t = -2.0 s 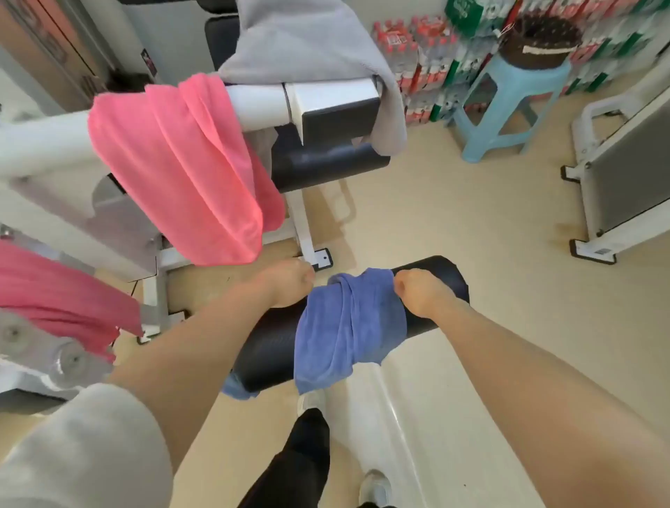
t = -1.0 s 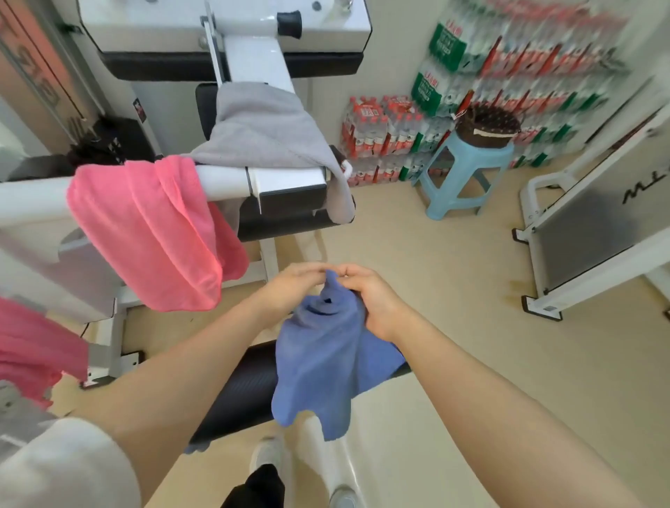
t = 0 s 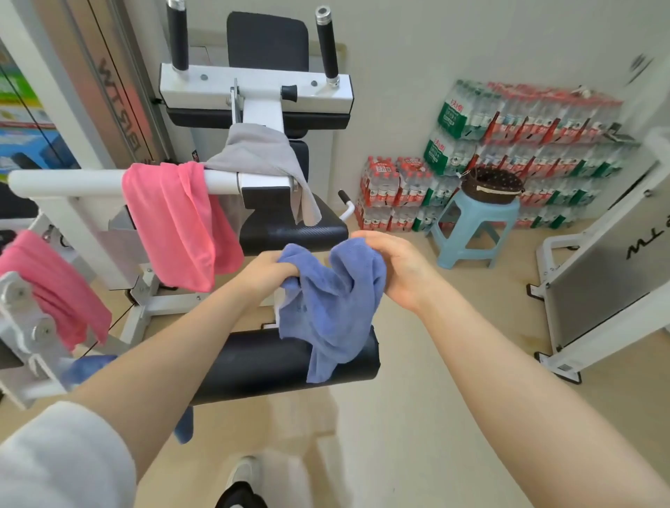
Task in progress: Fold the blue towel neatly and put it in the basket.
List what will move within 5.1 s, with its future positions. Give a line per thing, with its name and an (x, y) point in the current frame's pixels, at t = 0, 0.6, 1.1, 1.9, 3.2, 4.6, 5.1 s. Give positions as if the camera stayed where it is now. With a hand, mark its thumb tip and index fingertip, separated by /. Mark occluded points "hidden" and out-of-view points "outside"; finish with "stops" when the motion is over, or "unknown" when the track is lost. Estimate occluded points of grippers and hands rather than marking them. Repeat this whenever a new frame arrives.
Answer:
blue towel: (333, 302) (354, 351) (331, 305) (316, 318) (330, 352) (351, 381) (337, 375)
left hand: (299, 274)/(308, 274) (349, 281)/(357, 285) (261, 232)/(277, 222) (282, 272)/(290, 269) (314, 302)/(306, 281) (339, 294)/(344, 300) (352, 310)/(351, 309)
right hand: (358, 241)/(350, 244) (351, 268)/(350, 264) (376, 291)/(374, 295) (376, 275)/(383, 289) (325, 302)/(339, 300) (341, 298)/(345, 308) (349, 301)/(354, 314)

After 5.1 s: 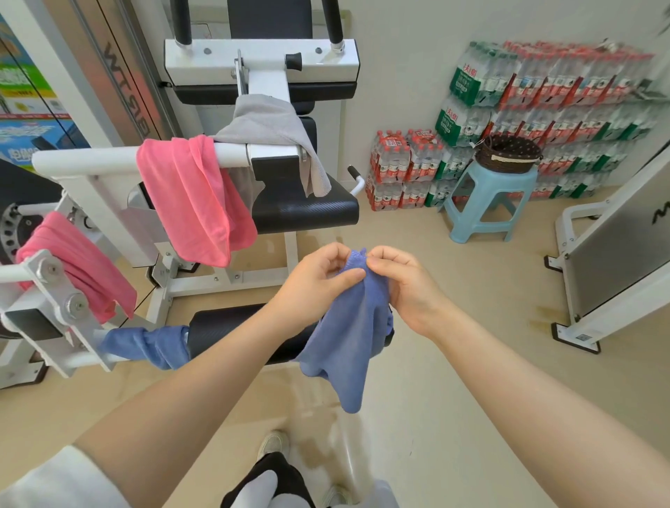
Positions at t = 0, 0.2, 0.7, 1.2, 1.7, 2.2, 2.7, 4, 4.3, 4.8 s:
blue towel: (351, 330) (351, 318) (314, 307) (303, 290) (276, 225) (290, 260) (302, 305) (301, 325) (301, 320) (306, 327)
left hand: (363, 269)/(362, 267) (326, 221)/(328, 226) (259, 228)/(269, 236) (243, 221)/(248, 223) (195, 173)/(195, 171) (214, 242)/(213, 245) (221, 288)/(225, 298) (241, 299)/(238, 297) (287, 324)/(289, 305) (267, 377)/(264, 317)
right hand: (359, 260)/(365, 272) (362, 275)/(356, 285) (399, 302)/(410, 300) (394, 269)/(387, 272) (362, 192)/(354, 198) (362, 250)/(356, 253) (374, 284)/(363, 287) (367, 294)/(370, 299) (303, 316)/(305, 292) (354, 321)/(362, 300)

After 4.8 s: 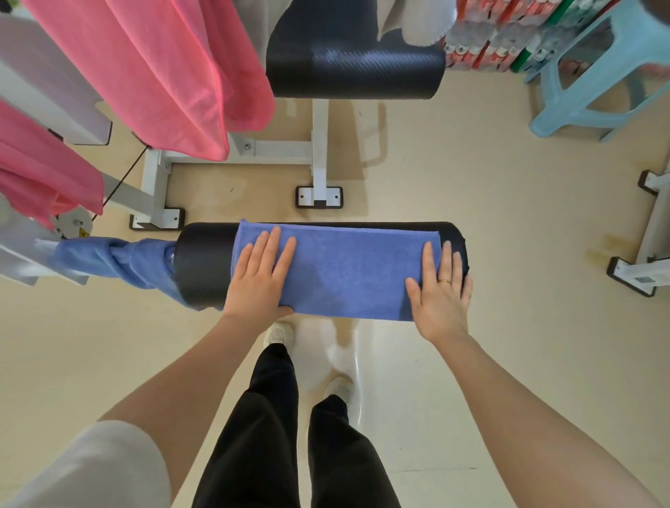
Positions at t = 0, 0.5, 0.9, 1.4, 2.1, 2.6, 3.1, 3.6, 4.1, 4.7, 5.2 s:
blue towel: (340, 270) (339, 270) (337, 272) (289, 263) (280, 268) (283, 271) (292, 279) (550, 246) outside outside outside
left hand: (283, 326)/(282, 248) (343, 312)/(352, 247) (339, 299)/(354, 232) (258, 261)/(268, 257) (243, 236)/(242, 241) (248, 293)/(239, 265) (244, 264)/(242, 252) (525, 190)/(540, 213) outside outside outside
right hand: (411, 275)/(428, 244) (406, 286)/(412, 290) (392, 312)/(379, 266) (280, 284)/(296, 217) (316, 265)/(322, 257) (320, 269)/(335, 269) (318, 275)/(310, 259) (615, 245)/(592, 207) outside outside outside

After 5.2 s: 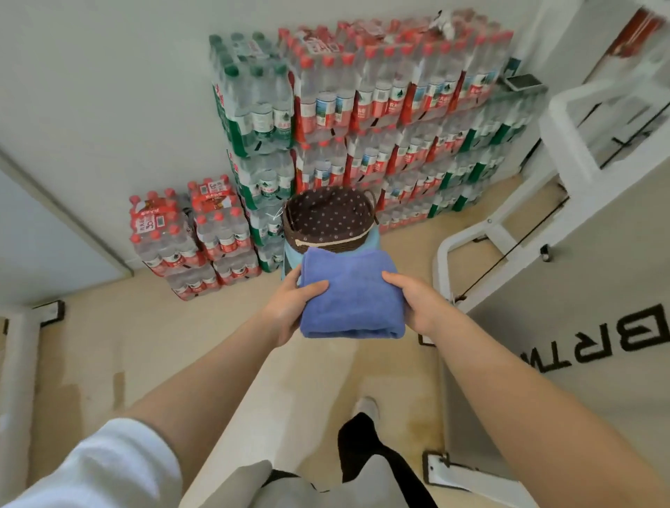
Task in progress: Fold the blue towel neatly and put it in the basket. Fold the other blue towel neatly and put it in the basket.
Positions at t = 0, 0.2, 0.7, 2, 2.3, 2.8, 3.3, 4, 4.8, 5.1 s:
blue towel: (352, 293) (359, 246) (336, 202) (319, 221) (311, 206) (311, 206) hidden hidden hidden hidden
left hand: (332, 280)/(316, 258) (341, 237)/(322, 220) (319, 204)/(320, 190) (317, 237)/(306, 216) (305, 219)/(299, 217) (244, 300)/(237, 305) outside unknown
right hand: (378, 272)/(370, 277) (381, 227)/(376, 227) (351, 203)/(355, 195) (343, 232)/(348, 226) (339, 206)/(339, 210) (267, 248)/(270, 252) outside unknown

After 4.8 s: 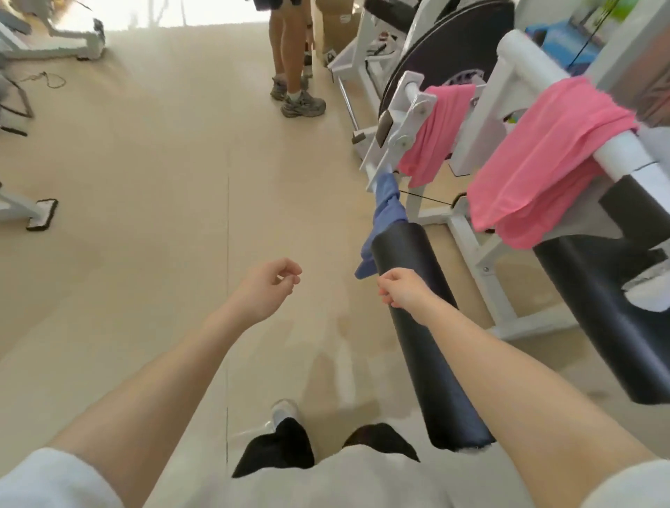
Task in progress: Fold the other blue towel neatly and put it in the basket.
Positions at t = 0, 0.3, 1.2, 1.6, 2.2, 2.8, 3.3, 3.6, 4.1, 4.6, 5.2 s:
blue towel: (384, 218) (384, 218) (381, 213) (384, 208) (384, 154) (381, 167) (368, 172) (353, 173) (340, 273) (353, 230) (340, 242)
left hand: (287, 276)/(301, 274) (295, 232)/(309, 234) (392, 111)/(420, 110) (394, 104)/(420, 110) (413, 122)/(415, 129) (426, 131)/(403, 135) (401, 131)/(383, 133) (410, 116)/(387, 114) (356, 231)/(382, 234) (381, 179)/(389, 186) (363, 216)/(367, 222)
right hand: (386, 284)/(379, 288) (383, 252)/(377, 261) (392, 190)/(403, 179) (401, 188)/(402, 195) (396, 121)/(399, 141) (402, 157)/(407, 154) (360, 167)/(365, 179) (332, 205)/(334, 203) (367, 224)/(361, 235) (345, 249)/(349, 247) (360, 213)/(360, 221)

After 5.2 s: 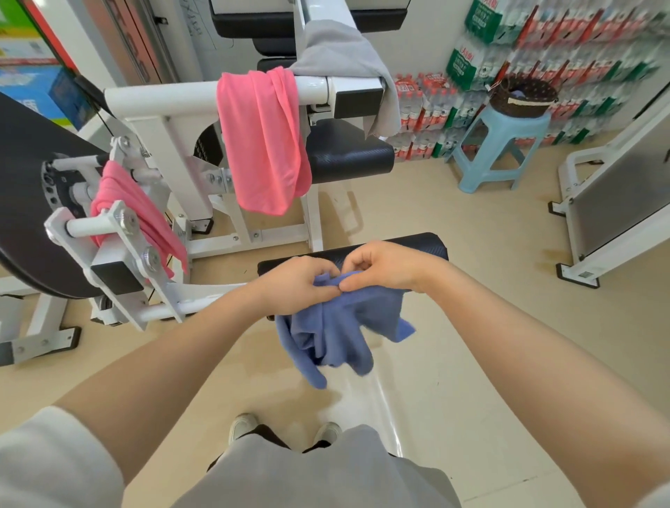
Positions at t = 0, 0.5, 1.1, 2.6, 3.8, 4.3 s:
blue towel: (340, 325) (320, 293) (323, 294) (319, 276) (328, 265) (327, 270)
left hand: (337, 287)/(340, 286) (281, 250)/(275, 254) (303, 244)/(313, 248) (239, 184)/(248, 197) (252, 226)/(253, 238) (261, 225)/(260, 233)
right hand: (336, 289)/(348, 289) (375, 251)/(375, 262) (355, 250)/(347, 250) (372, 236)/(377, 243) (409, 220)/(413, 229) (394, 214)/(397, 224)

